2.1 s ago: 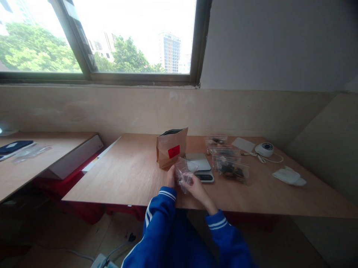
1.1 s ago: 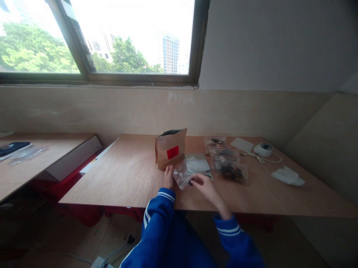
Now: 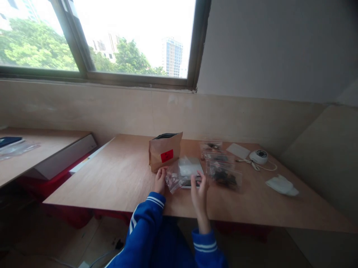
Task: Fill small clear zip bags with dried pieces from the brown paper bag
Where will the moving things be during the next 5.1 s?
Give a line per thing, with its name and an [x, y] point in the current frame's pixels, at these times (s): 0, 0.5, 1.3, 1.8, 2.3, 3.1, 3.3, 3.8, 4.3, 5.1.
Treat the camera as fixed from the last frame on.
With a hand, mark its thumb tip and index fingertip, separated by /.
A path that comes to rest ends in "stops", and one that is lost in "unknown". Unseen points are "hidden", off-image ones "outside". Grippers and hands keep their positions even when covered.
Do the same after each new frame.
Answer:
clear zip bag: [176, 180] [193, 188] [219, 188] [205, 208] [138, 186] [128, 185] stops
clear zip bag: [225, 177] [225, 177] [225, 177] [225, 177] [225, 177] [222, 175] [223, 174] [170, 184] [169, 189] [183, 186]
left hand: [166, 168]/[168, 169] [179, 178]/[181, 178] [180, 173]/[182, 173] [196, 179]/[194, 181] [126, 172]/[125, 174] [138, 190]/[142, 185] [168, 206]/[172, 203] [175, 188]/[176, 190] [176, 194]/[176, 201] [166, 195]/[166, 208]
right hand: [194, 174]/[197, 170] [208, 180]/[200, 180] [236, 186]/[235, 182] [216, 185]/[212, 180] [243, 192]/[236, 190] [228, 173]/[228, 169] [229, 176]/[231, 175] [177, 188]/[175, 188] [175, 197]/[173, 202] [203, 185]/[201, 187]

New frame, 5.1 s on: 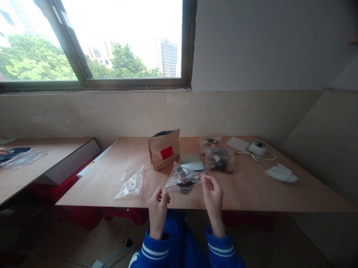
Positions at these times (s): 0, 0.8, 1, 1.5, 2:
clear zip bag: [183, 179] [177, 180] [178, 170] [176, 172] [174, 171]
right hand: [201, 177]/[200, 179] [192, 178]/[194, 174] [191, 178]/[187, 172] [181, 170]/[179, 168] [172, 174]/[169, 164]

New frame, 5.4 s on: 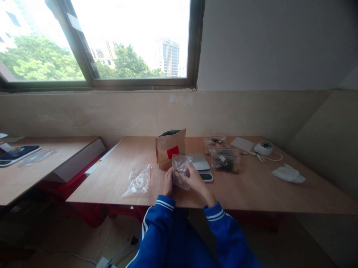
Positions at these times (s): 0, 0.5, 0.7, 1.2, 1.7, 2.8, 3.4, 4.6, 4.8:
tan and dark dried pieces: hidden hidden hidden [186, 171] [191, 165] [171, 133] hidden hidden hidden
right hand: [180, 174]/[179, 168] [178, 184]/[175, 169] [178, 183]/[175, 175] [181, 172]/[183, 168] [191, 167]/[190, 162] [175, 136]/[170, 133] [174, 137]/[169, 141] [178, 188]/[179, 178] [182, 182]/[183, 178]

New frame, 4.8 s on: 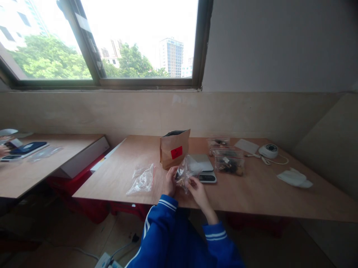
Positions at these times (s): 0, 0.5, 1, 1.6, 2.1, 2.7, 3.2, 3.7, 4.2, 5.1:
tan dried slice: hidden hidden hidden hidden hidden hidden [194, 184] [191, 152] hidden hidden
left hand: [174, 169]/[179, 168] [185, 174]/[184, 167] [183, 173]/[184, 171] [182, 171]/[183, 173] [183, 172]/[182, 174] [181, 171]/[181, 172] stops
right hand: [186, 182]/[186, 178] [190, 179]/[189, 177] [189, 181]/[186, 177] [183, 183]/[183, 177] [181, 180]/[182, 177] [189, 180]/[187, 179] [193, 180]/[193, 179] [195, 155]/[193, 153] [181, 134]/[176, 135] [179, 134]/[175, 134]

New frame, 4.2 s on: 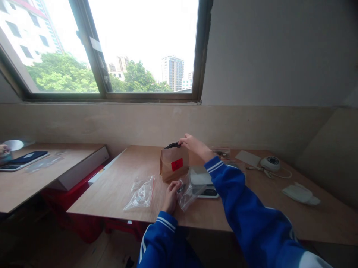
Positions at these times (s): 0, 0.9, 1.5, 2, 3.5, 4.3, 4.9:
small dried piece: hidden hidden hidden hidden [191, 198] [178, 143] hidden
right hand: [182, 146]/[177, 146] [180, 146]/[176, 146] [174, 143]/[172, 143] [209, 176]/[205, 174] [193, 196]/[194, 197] [178, 140]/[175, 141] [199, 192]/[207, 190]

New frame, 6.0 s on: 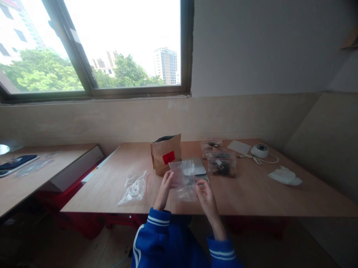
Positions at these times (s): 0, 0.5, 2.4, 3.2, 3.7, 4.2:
clear zip bag: [185, 179] [191, 185] [136, 185] [136, 187] stops
clear zip bag: [222, 165] [222, 165] [222, 165] [207, 166] [174, 184] [173, 186]
left hand: [173, 173]/[176, 171] [179, 174]/[180, 177] [136, 194]/[134, 188] [180, 185]/[184, 185] [182, 187]/[184, 194] [182, 189]/[184, 194]
right hand: [196, 185]/[196, 186] [199, 182]/[203, 179] [240, 177]/[236, 174] [208, 170]/[206, 172] [184, 188]/[177, 190] [183, 191]/[182, 194]

